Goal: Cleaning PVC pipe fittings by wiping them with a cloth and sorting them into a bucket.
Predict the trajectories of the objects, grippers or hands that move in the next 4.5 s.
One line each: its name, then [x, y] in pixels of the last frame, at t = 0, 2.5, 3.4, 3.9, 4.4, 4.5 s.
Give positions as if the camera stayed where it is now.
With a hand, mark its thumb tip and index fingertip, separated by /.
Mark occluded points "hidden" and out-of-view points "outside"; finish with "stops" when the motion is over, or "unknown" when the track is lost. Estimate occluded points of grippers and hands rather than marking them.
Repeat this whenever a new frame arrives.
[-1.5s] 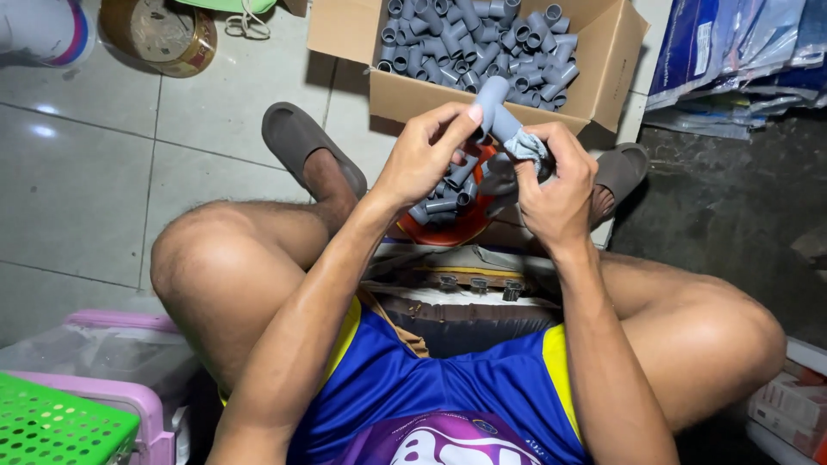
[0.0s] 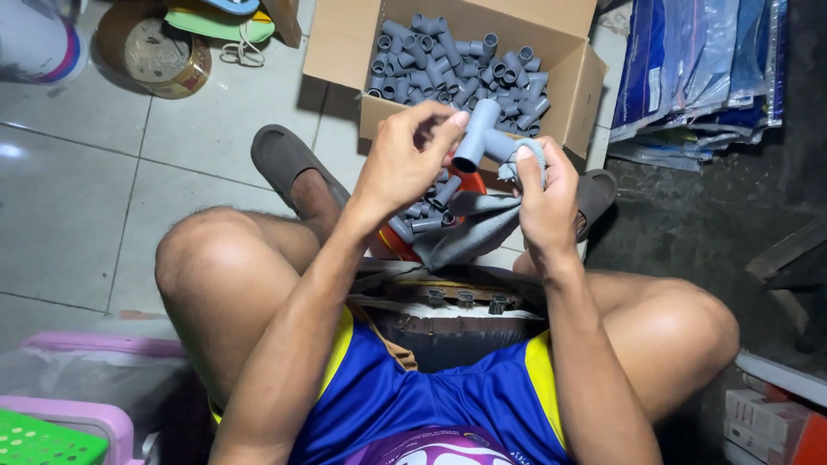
light gray-blue cloth: [488, 213] [475, 152] [513, 198] [445, 232] stops
gray PVC tee fitting: [482, 136] [445, 150] [491, 225] [490, 215] [481, 210] [470, 216]
left hand: [458, 128]/[468, 126] [475, 154]/[448, 138] [486, 272]/[475, 204] [283, 194]/[276, 188] [124, 241]/[143, 193] [326, 249]/[317, 191]
right hand: [519, 148]/[504, 159] outside/[810, 261] [464, 229]/[519, 185] [469, 223]/[502, 203] [466, 227]/[485, 199] [467, 231]/[476, 192]

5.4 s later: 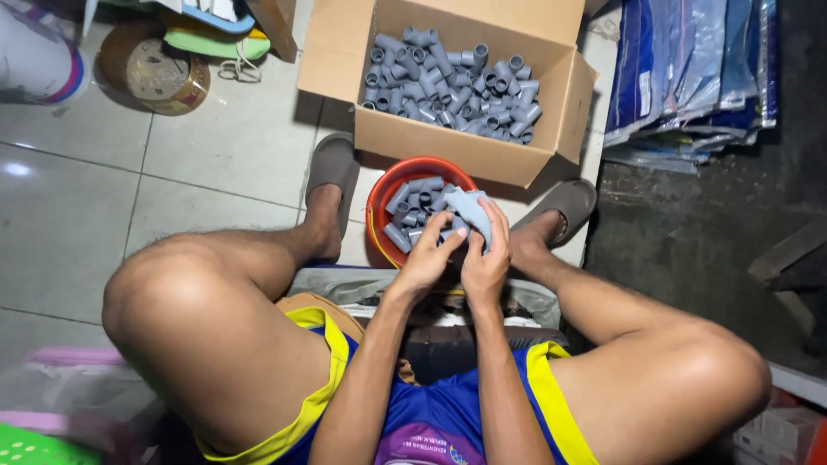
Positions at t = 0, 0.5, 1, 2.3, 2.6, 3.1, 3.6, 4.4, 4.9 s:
light gray-blue cloth: [472, 212] [455, 192] [464, 193] [474, 200] [486, 198] [489, 203] [451, 195] [450, 200] [438, 201]
gray PVC tee fitting: [459, 230] [439, 196] [443, 199] [456, 218] [464, 208] [457, 204] [435, 204] [438, 217] [429, 215]
left hand: [464, 232]/[459, 219] [437, 208]/[434, 181] [458, 212]/[447, 173] [463, 245]/[464, 202] [476, 227]/[463, 190] [452, 213]/[457, 207] [440, 208]/[444, 198] [426, 208]/[434, 205] [418, 195]/[427, 185]
right hand: [475, 234]/[476, 202] [461, 215]/[462, 191] [460, 220]/[448, 199] [473, 220]/[471, 209] [477, 217]/[477, 209] [479, 220]/[484, 208] [438, 236]/[451, 211] [421, 236]/[442, 199] [423, 228]/[429, 208]

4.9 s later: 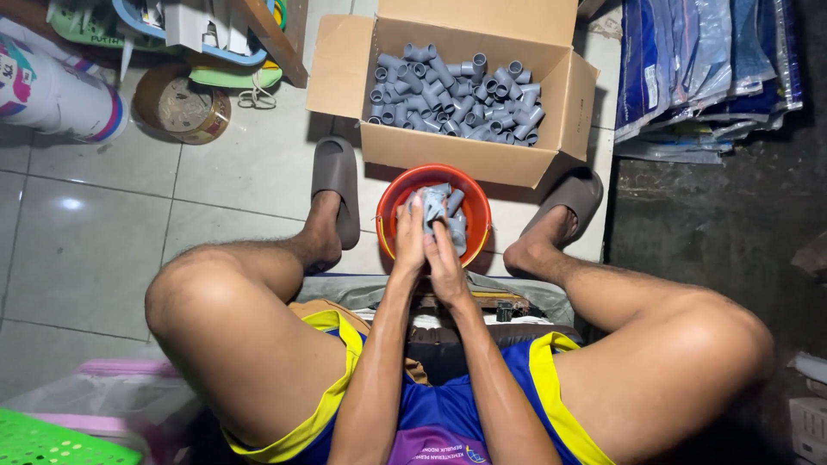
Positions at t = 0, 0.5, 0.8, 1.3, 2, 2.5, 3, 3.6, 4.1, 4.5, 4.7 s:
light gray-blue cloth: [435, 208] [456, 207] [475, 214] [477, 213] [453, 211] [463, 215] [548, 215] [531, 219] [521, 218] [512, 211] [507, 212]
gray PVC tee fitting: [428, 222] [438, 215] [457, 211] [458, 216] [431, 215] [440, 218] [394, 198] [415, 223] [421, 206] hidden hidden
left hand: [417, 204]/[426, 194] [446, 212]/[439, 190] [459, 223]/[452, 200] [455, 219]/[459, 201] [438, 213]/[428, 194] [449, 223]/[443, 201] [398, 210]/[387, 194] [417, 235]/[410, 222] [429, 202]/[422, 184] [467, 148]/[462, 136] [463, 151]/[460, 140]
right hand: [421, 234]/[428, 216] [428, 234]/[429, 223] [450, 221]/[447, 216] [471, 219]/[463, 222] [454, 227]/[460, 214] [466, 219]/[461, 205] [626, 223]/[621, 210] [560, 214]/[568, 209] [537, 221]/[544, 215] [521, 218]/[532, 211] [515, 222]/[524, 210]

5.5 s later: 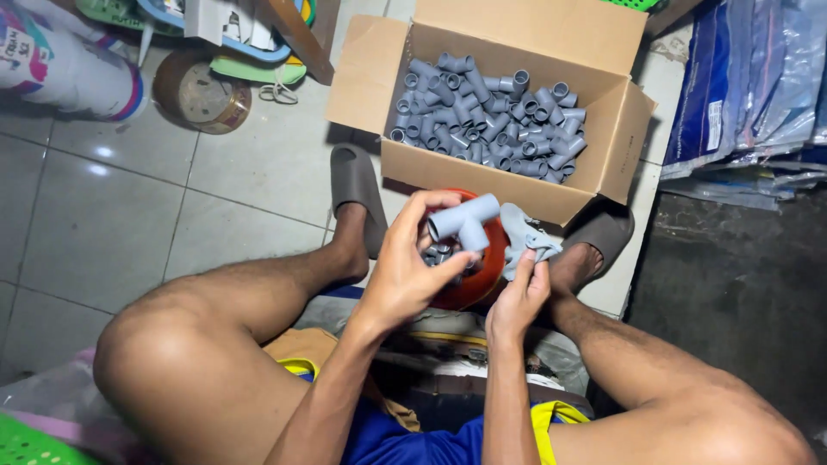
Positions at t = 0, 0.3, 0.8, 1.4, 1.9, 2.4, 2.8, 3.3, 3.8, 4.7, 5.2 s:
light gray-blue cloth: [527, 242] [556, 248] [563, 277] [443, 198] [470, 230] [467, 208] [472, 210] [521, 228] [482, 247] [452, 239] [455, 235]
gray PVC tee fitting: [465, 221] [463, 262] [472, 251] [459, 206] [449, 219] [452, 221] [456, 211] [469, 239] [457, 226] [445, 219] [446, 216]
left hand: [473, 256]/[457, 203] [463, 310]/[451, 233] [465, 294]/[462, 229] [470, 232]/[460, 192] [451, 234]/[440, 206] [455, 231]/[454, 203] [454, 241]/[448, 207] [448, 250]/[456, 217] [436, 228]/[445, 211] stops
right hand: [529, 258]/[534, 241] [584, 270]/[595, 246] [596, 299]/[597, 270] [473, 254]/[485, 220] [478, 269]/[473, 238] [469, 264]/[471, 229] [469, 243]/[473, 233] [553, 215]/[575, 184] [465, 256]/[463, 245] [464, 234]/[457, 228] [456, 240]/[465, 230]

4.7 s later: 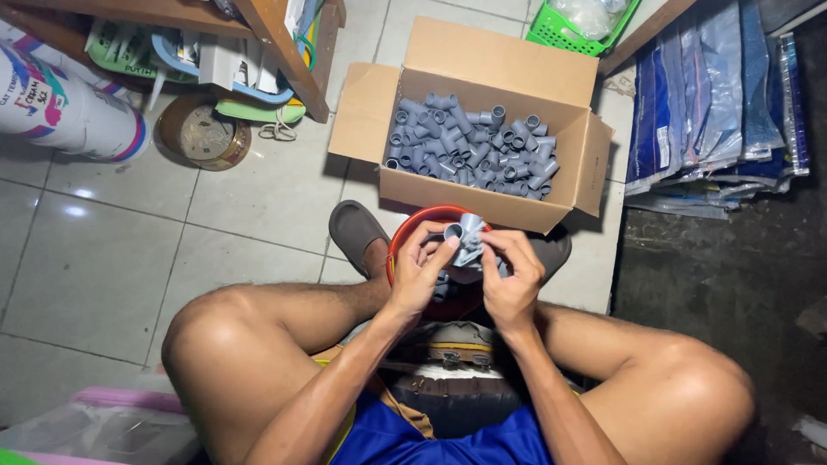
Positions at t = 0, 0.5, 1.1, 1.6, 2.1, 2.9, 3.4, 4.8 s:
light gray-blue cloth: [472, 247] [475, 242] [487, 231] [482, 249] [484, 250] [478, 257] [482, 254] [496, 247]
gray PVC tee fitting: [463, 232] [464, 229] [470, 224] [473, 240] [472, 247] [467, 247] [469, 243] [478, 244]
left hand: [456, 244]/[455, 231] [459, 241]/[456, 227] [470, 255]/[459, 210] [473, 273]/[470, 226] [471, 261]/[466, 229] [471, 273]/[467, 229] [471, 271]/[466, 233] [478, 264]/[476, 226]
right hand: [481, 243]/[476, 237] [476, 247]/[483, 238] [477, 257]/[485, 231] [486, 254]/[472, 243] [486, 252]/[481, 241] [483, 261]/[473, 252] [482, 252]/[472, 244] [489, 249]/[491, 240]

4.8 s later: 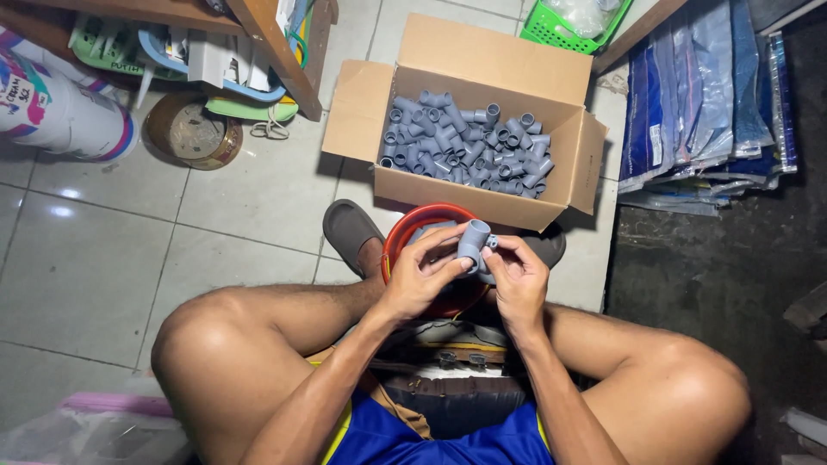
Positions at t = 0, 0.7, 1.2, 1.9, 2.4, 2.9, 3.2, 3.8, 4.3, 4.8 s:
light gray-blue cloth: [491, 248] [497, 270] [492, 246] [495, 244] [495, 234] [493, 230] [483, 244] [489, 233] [494, 230] [498, 235]
gray PVC tee fitting: [473, 245] [483, 260] [479, 259] [483, 269] [483, 260] [476, 250] [466, 241] [469, 249] stops
left hand: [473, 266]/[470, 228] [482, 284]/[482, 233] [479, 283]/[479, 233] [481, 294]/[493, 245] [484, 290]/[480, 234] [479, 271]/[460, 230] [472, 266]/[447, 229] [483, 277]/[459, 224] [483, 278]/[460, 235] [483, 287]/[469, 217]
right hand: [483, 250]/[486, 241] [493, 250]/[487, 242] [491, 252]/[478, 240] [502, 253]/[487, 243] [499, 243]/[492, 235] [495, 242]/[491, 229] [485, 252]/[482, 236] [489, 243]/[487, 231] stops

